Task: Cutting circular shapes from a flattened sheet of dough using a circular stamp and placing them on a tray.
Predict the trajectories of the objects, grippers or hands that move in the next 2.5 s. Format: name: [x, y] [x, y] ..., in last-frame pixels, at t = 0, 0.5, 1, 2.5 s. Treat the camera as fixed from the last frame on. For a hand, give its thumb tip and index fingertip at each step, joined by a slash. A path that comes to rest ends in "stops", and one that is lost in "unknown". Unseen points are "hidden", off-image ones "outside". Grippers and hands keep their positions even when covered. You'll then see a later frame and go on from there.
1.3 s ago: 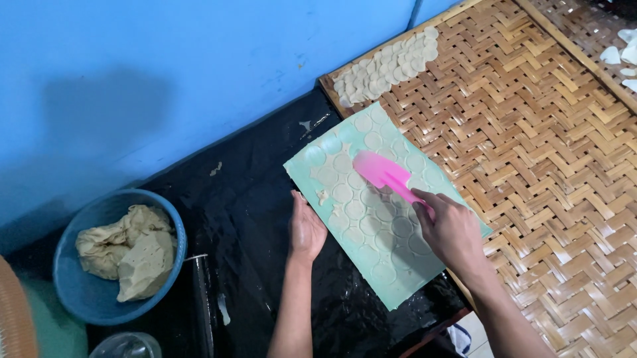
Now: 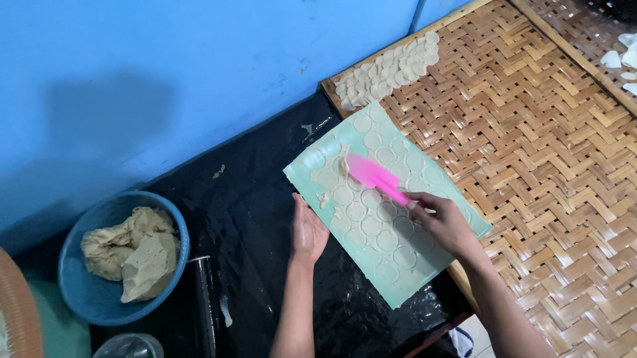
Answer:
pink plastic spatula: [376, 177] [387, 159] [461, 81] [418, 150]
small round dough piece: [344, 164] [353, 140] [436, 59] hidden
right hand: [412, 206]/[404, 194] [422, 195]/[412, 187] [472, 111]/[474, 103] [441, 182]/[442, 168]

